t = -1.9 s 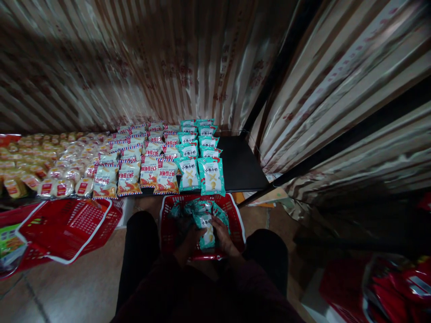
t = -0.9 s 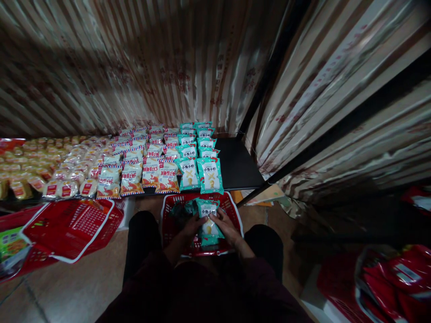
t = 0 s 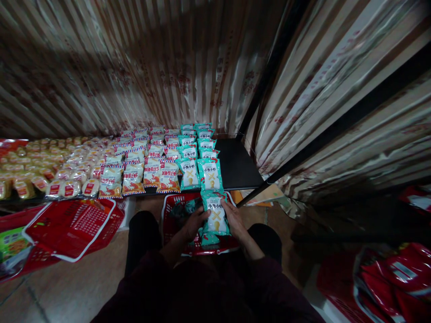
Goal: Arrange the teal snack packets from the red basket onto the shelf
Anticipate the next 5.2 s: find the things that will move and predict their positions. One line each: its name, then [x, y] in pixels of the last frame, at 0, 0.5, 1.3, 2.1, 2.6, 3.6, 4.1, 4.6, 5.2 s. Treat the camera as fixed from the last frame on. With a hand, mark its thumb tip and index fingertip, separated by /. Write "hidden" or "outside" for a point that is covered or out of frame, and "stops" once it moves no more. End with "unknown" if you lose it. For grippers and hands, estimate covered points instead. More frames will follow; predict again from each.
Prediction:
teal snack packet: [215, 213] [215, 206] [215, 197] [218, 198] [233, 200] [240, 194] [244, 185] [242, 177] [245, 170]
right hand: [221, 200]/[216, 199] [223, 199]/[218, 194] [225, 207]/[226, 191] [231, 210]/[228, 198] [232, 213]/[235, 199] [247, 204]/[242, 198] [253, 193]/[247, 191] [250, 183]/[244, 182] [253, 174]/[247, 171]

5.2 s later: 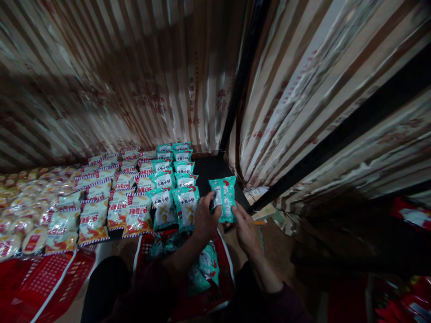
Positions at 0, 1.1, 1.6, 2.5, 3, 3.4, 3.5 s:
teal snack packet: [224, 199] [216, 192] [214, 193] [217, 190] [216, 182] [214, 177] [213, 175]
left hand: [219, 207]/[215, 193] [222, 202]/[217, 198] [214, 201]/[215, 196] [211, 196]/[217, 198] [209, 191]/[209, 185] unknown
right hand: [233, 206]/[227, 200] [222, 205]/[221, 194] [226, 199]/[230, 190] [225, 192]/[224, 192] [223, 184]/[224, 183] [220, 180]/[222, 178] [220, 180]/[221, 177]

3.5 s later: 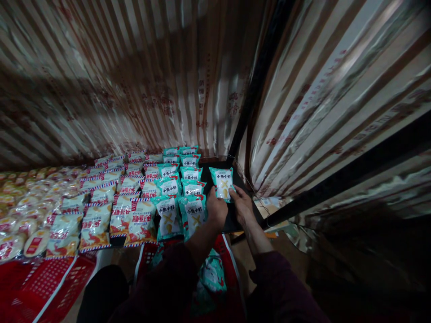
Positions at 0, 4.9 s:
teal snack packet: [222, 183] [206, 162]

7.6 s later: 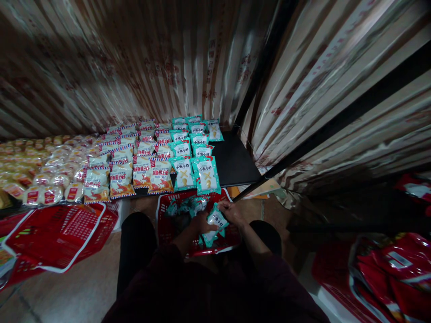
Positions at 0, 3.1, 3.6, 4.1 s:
teal snack packet: [217, 218] [210, 216] [209, 219] [208, 221]
left hand: [218, 228]/[212, 219] [206, 225]/[201, 209] [210, 224]/[207, 219] unknown
right hand: [217, 205]/[217, 207] [213, 218]/[214, 210] [214, 222]/[215, 211] [210, 227]/[212, 216]

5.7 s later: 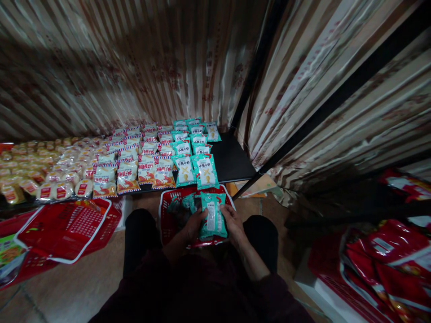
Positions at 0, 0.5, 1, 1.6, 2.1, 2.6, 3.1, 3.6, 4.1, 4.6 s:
teal snack packet: [213, 215] [217, 211] [219, 199] [218, 195] [225, 187] [234, 191] [236, 187] [236, 179] [235, 170] [234, 163]
right hand: [220, 205]/[219, 206] [225, 200]/[223, 200] [227, 194]/[229, 186] [230, 193]/[223, 185] [233, 192]/[230, 181] [232, 198]/[234, 183] [238, 193]/[242, 181] [243, 181]/[239, 177] [242, 172]/[240, 168] [240, 166]/[238, 162]

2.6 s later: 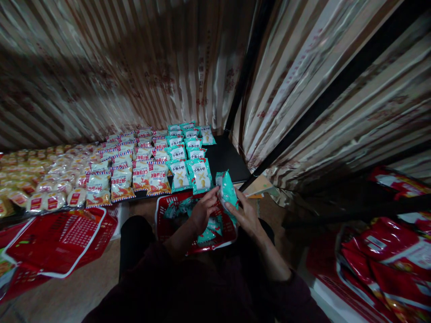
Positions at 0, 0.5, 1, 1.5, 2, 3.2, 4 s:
teal snack packet: [228, 196] [231, 191] [230, 182] [229, 173] [228, 166] [222, 156] [216, 146]
left hand: [217, 198]/[219, 188] [222, 197]/[223, 186] [221, 191]/[221, 181] [223, 184]/[220, 174] [225, 177]/[222, 165] [225, 164]/[222, 157] [224, 152]/[219, 147]
right hand: [226, 203]/[228, 187] [232, 197]/[236, 185] [236, 185]/[234, 180] [236, 175]/[234, 171] [234, 170]/[232, 165] [228, 158]/[227, 157] [222, 149]/[221, 149]

